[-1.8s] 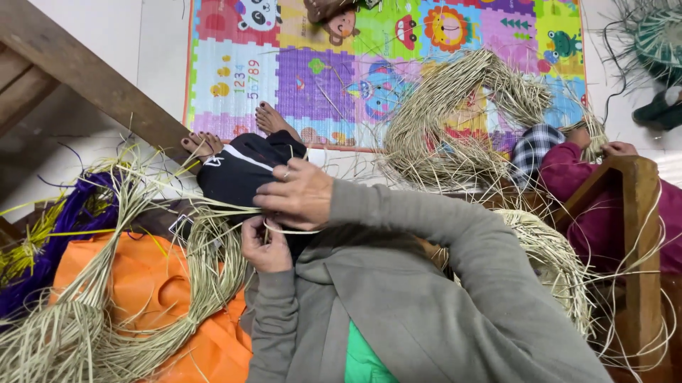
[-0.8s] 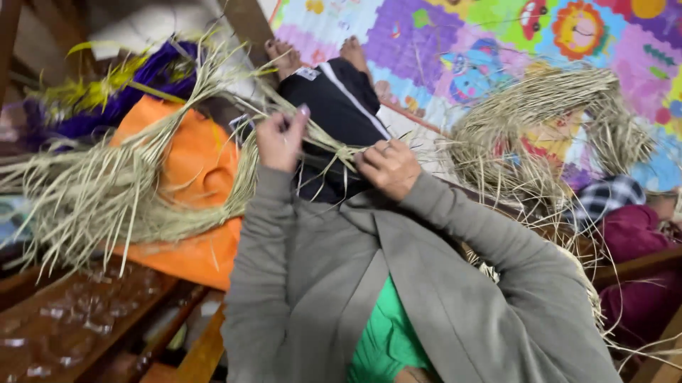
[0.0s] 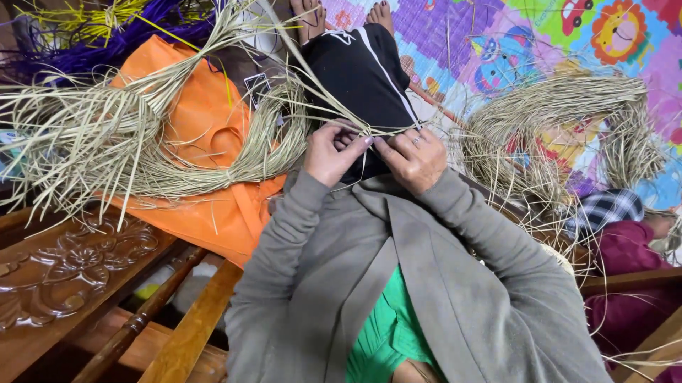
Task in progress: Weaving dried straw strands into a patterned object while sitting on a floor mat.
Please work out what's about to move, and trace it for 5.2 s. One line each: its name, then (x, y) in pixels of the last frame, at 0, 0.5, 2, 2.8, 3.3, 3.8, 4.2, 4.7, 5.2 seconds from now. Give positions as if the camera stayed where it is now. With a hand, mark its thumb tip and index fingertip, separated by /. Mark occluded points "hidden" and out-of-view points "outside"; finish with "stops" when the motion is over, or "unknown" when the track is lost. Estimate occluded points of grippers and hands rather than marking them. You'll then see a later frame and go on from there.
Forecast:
left hand: (369, 143)/(360, 134) (357, 135)/(356, 135) (358, 135)/(355, 134) (367, 142)/(358, 138) (356, 133)/(356, 128) (359, 132)/(355, 126) (168, 132)/(191, 62) (317, 133)/(311, 130) (360, 141)/(358, 138)
right hand: (377, 145)/(376, 140) (368, 151)/(373, 151) (370, 145)/(375, 146) (375, 139)/(374, 130) (372, 140)/(367, 132) (373, 138)/(369, 134) (374, 135)/(364, 128) (374, 134)/(362, 129) (377, 134)/(370, 127)

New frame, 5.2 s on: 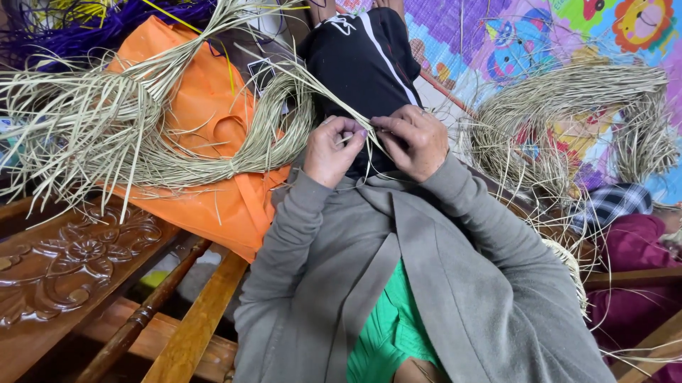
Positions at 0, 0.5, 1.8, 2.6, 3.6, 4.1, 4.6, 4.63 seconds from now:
right hand: (381, 130)/(374, 123) (379, 126)/(379, 122) (379, 140)/(382, 144) (390, 142)/(392, 136) (384, 135)/(387, 128) (381, 130)/(387, 125) stops

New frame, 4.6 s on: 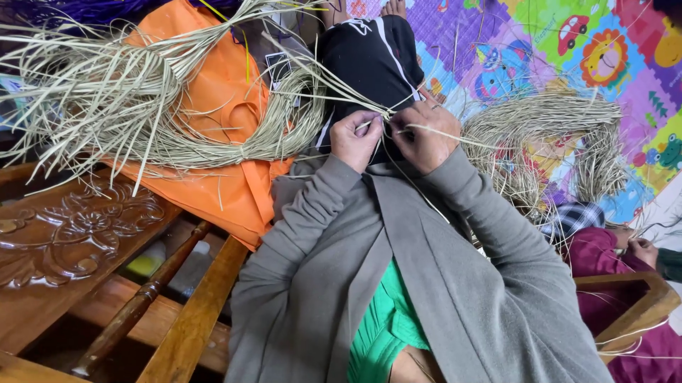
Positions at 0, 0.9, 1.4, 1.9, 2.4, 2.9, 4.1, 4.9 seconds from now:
left hand: (379, 125)/(378, 118) (376, 123)/(375, 120) (374, 121)/(373, 118) (379, 119)/(376, 111) (375, 118)/(375, 113) (378, 120)/(377, 114) (375, 118)/(374, 116) (379, 110)/(367, 116)
right hand: (393, 128)/(400, 124) (391, 109)/(387, 104) (373, 105)/(377, 100) (384, 135)/(388, 132) (393, 127)/(403, 126) (390, 124)/(397, 119) unknown

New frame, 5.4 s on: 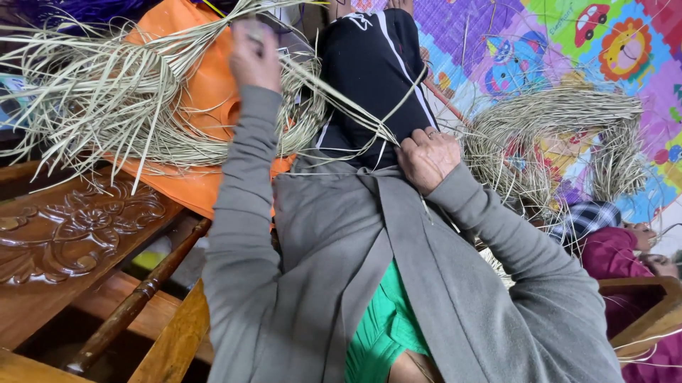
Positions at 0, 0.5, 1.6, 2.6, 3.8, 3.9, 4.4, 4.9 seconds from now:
small woven straw piece with long loose ends: (382, 128) (380, 127) (384, 144) (393, 144) (404, 138) (404, 138) (400, 137) (397, 132)
single dried straw strand: hidden hidden hidden (402, 160) (428, 84) (433, 84) (389, 148) hidden
left hand: (269, 32)/(266, 35) (342, 98)/(333, 112) (390, 310)/(439, 278) (382, 171)/(377, 165) (290, 135)/(290, 138) (289, 137)/(291, 140) (364, 159)/(365, 156) (375, 145)/(370, 137)
right hand: (399, 150)/(413, 152) (427, 106)/(393, 78) (407, 149)/(415, 147) (407, 169)/(412, 168) (576, 37)/(583, 27) (572, 41)/(582, 26) (414, 134)/(404, 126) (416, 128)/(416, 121)

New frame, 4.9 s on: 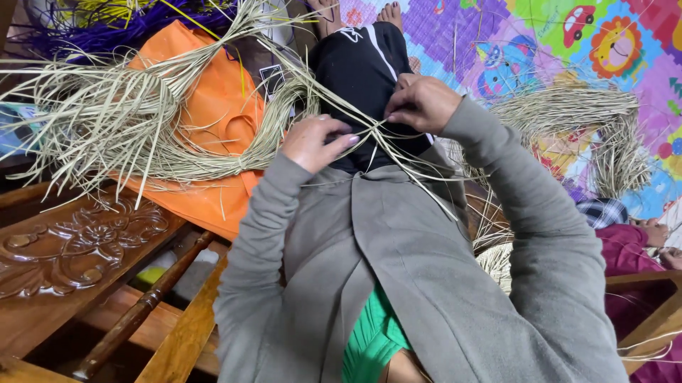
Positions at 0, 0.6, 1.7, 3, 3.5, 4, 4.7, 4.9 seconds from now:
left hand: (351, 141)/(348, 134) (371, 133)/(370, 128) (304, 177)/(301, 177) (310, 181)/(306, 182) (308, 176)/(305, 179) (360, 134)/(359, 129) (364, 130)/(367, 126) (364, 132)/(367, 127)
right hand: (392, 121)/(392, 115) (380, 123)/(381, 115) stops

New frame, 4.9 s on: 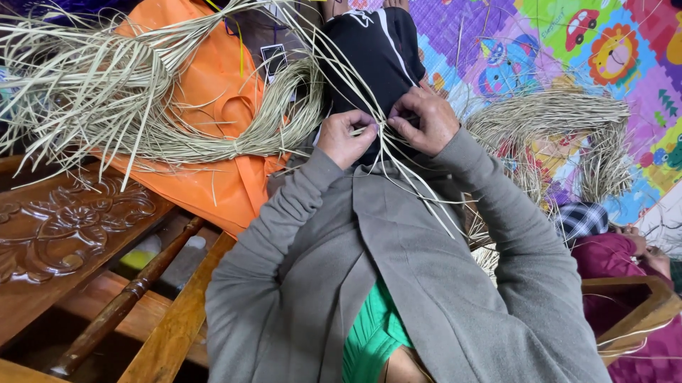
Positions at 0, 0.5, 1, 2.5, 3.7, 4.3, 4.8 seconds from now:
right hand: (389, 121)/(394, 115) (390, 113)/(402, 110) (383, 131)/(391, 128) (374, 125)/(377, 112) (395, 132)/(391, 132) (393, 111)/(390, 109) (384, 117)/(384, 107)

